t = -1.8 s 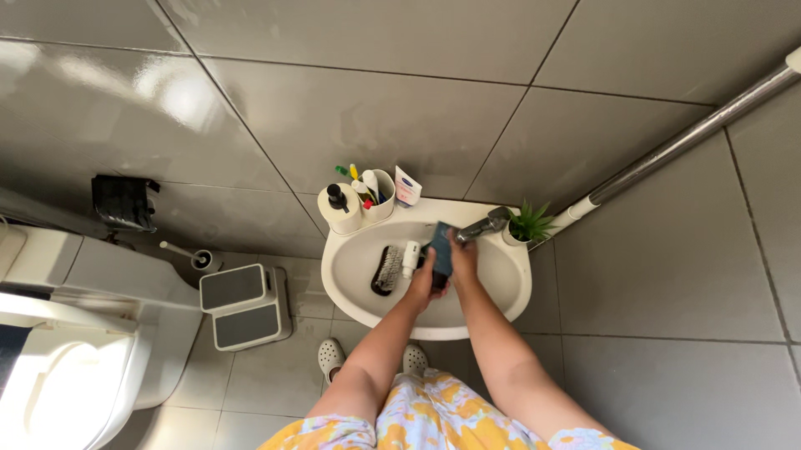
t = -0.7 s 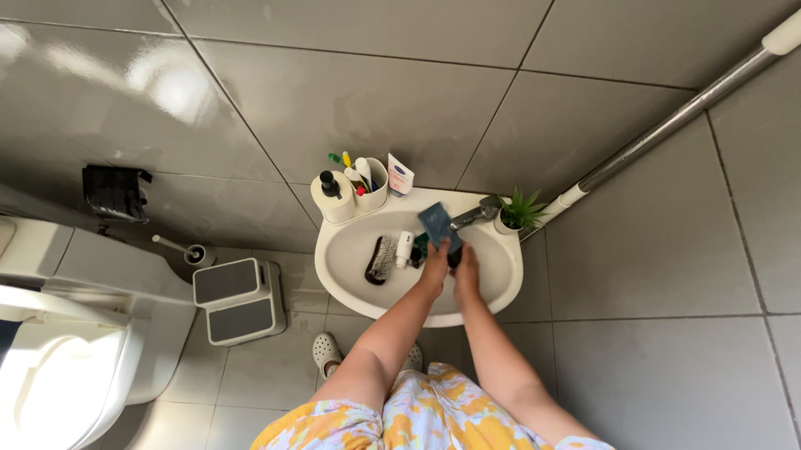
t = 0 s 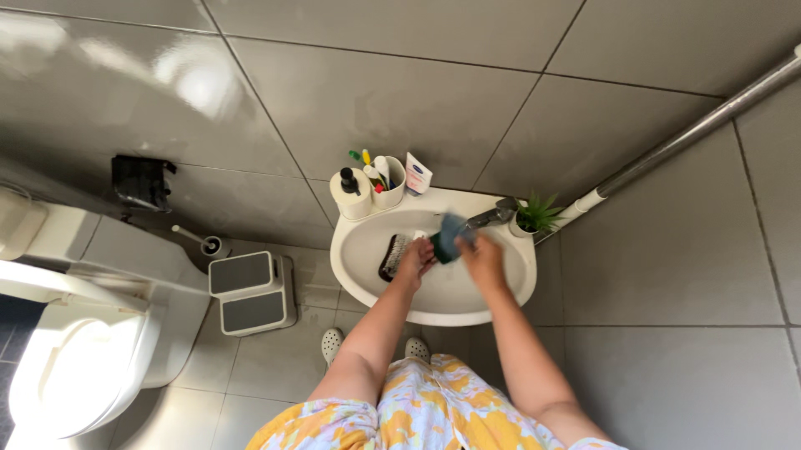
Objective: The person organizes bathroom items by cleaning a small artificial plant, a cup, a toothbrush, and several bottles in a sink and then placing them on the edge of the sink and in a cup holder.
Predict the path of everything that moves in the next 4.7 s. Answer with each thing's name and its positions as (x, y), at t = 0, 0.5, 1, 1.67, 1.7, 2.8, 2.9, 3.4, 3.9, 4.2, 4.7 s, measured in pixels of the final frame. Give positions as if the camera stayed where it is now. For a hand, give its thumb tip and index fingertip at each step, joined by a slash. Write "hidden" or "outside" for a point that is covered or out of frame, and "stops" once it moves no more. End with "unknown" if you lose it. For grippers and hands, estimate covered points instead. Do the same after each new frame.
dark blue tube: (454, 234) (443, 183) stops
small white bottle: (418, 238) (421, 248) (423, 257) (470, 243) (468, 245) (457, 247) (455, 248) (459, 241) (455, 237) hidden hidden
left hand: (419, 237)/(428, 236) (424, 213)/(422, 198) (425, 277)/(426, 261) (457, 223)/(461, 226) (457, 223)/(461, 226) (462, 251)/(454, 252) (462, 254)/(451, 247) (450, 265)/(438, 232) (447, 237)/(450, 230) (461, 230)/(463, 229) (459, 230)/(466, 246)
right hand: (455, 240)/(461, 236) (445, 186)/(454, 179) (442, 262)/(443, 253) (477, 231)/(459, 242) (476, 232)/(459, 241) (462, 236)/(458, 241) (462, 236)/(458, 241) (458, 244)/(465, 239) (467, 236)/(467, 236) (468, 231)/(463, 228) (459, 223)/(459, 225)

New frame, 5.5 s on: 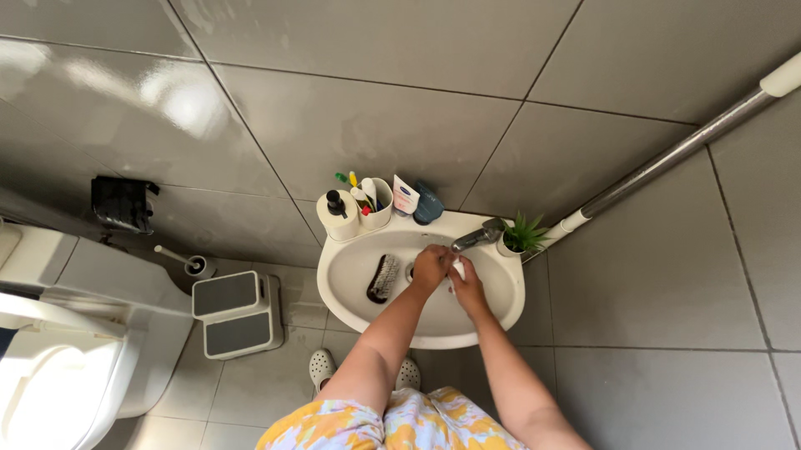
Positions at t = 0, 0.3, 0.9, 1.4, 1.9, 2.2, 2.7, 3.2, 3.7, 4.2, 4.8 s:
small white bottle: (458, 269) (456, 272) (460, 265) (446, 266) (436, 274) (422, 286) (452, 222) (445, 220) (442, 214) stops
green scouring pad: (423, 269) (423, 269) (423, 269) (423, 269) (423, 269) (423, 269) (423, 269) (423, 269) (428, 262) (405, 309) (432, 298)
black scrub brush with white bristles: (382, 279) (382, 279) (382, 279) (382, 279) (382, 279) (382, 279) (382, 279) (382, 279) (386, 267) (365, 270) (385, 277)
left hand: (454, 254)/(450, 252) (462, 258)/(457, 255) (459, 257)/(460, 256) (441, 248)/(450, 249) (445, 277)/(438, 274) (425, 304)/(426, 284) (427, 254)/(426, 233) (432, 249)/(426, 227) (387, 291)/(397, 265) (375, 294)/(376, 261) (393, 280)/(379, 263)
right hand: (449, 268)/(453, 256) (450, 267)/(456, 253) (450, 267)/(460, 252) (451, 255)/(450, 247) (442, 255)/(445, 269) (428, 283)/(429, 272) (464, 219)/(460, 202) (454, 218)/(448, 203) (432, 294)/(426, 266) (422, 320)/(413, 309) (443, 314)/(441, 303)

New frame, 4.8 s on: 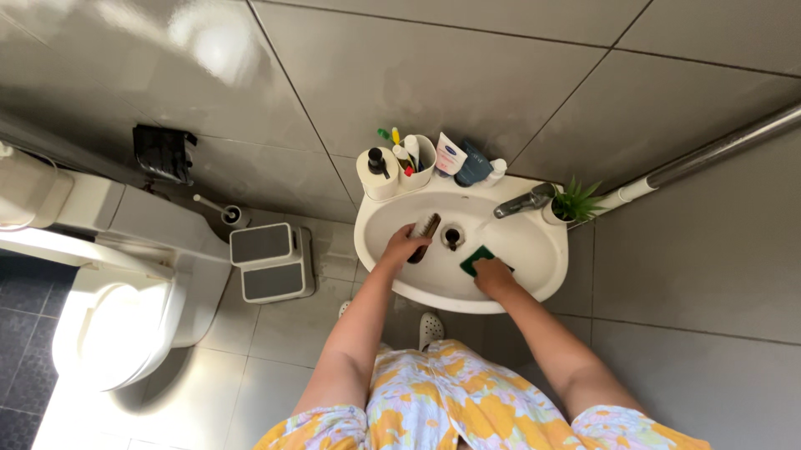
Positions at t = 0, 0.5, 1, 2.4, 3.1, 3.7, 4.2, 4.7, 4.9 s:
green scouring pad: (478, 261) (495, 248) (485, 234) (520, 222) (522, 229) hidden hidden (549, 209) (550, 201)
black scrub brush with white bristles: (423, 238) (423, 236) (426, 241) (433, 239) (442, 239) stops
left hand: (428, 241)/(414, 223) (429, 244)/(411, 221) (428, 256)/(415, 231) (423, 243)/(422, 219) (531, 194)/(544, 173) (556, 216)/(557, 211) (528, 201)/(533, 183) stops
right hand: (477, 278)/(475, 267) (504, 239)/(501, 226) (480, 211)/(484, 220) (522, 212)/(516, 207) (515, 207)/(508, 196) (520, 223)/(513, 211) (528, 195)/(519, 181) (525, 201)/(518, 185) (524, 195)/(517, 181)

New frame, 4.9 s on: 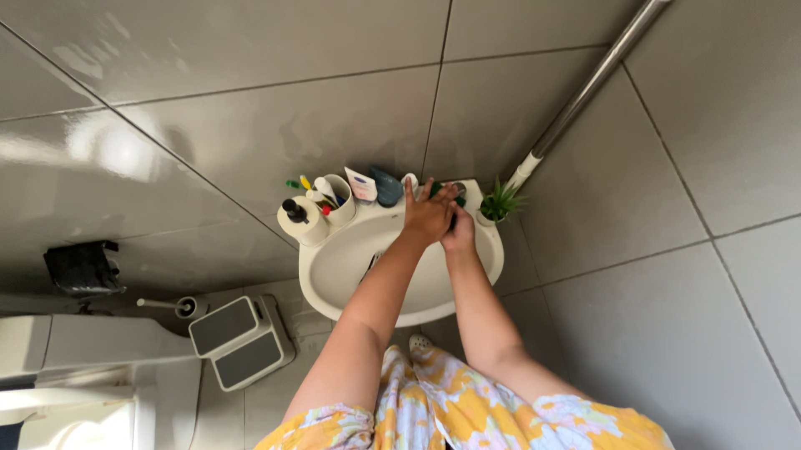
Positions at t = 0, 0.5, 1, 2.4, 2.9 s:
green scouring pad: (458, 202) (448, 202) (462, 186) (459, 205) (465, 206)
small artificial plant in white pot: (498, 205) (498, 205) (498, 205) (430, 246) (426, 248)
left hand: (452, 205)/(454, 188) (441, 211)/(441, 199) (427, 224)/(432, 209) (429, 257)/(423, 248) (430, 258)/(424, 250)
right hand: (452, 200)/(443, 189) (451, 212)/(451, 196) (455, 189)/(462, 181) (460, 215)/(460, 193) (458, 225)/(458, 203)

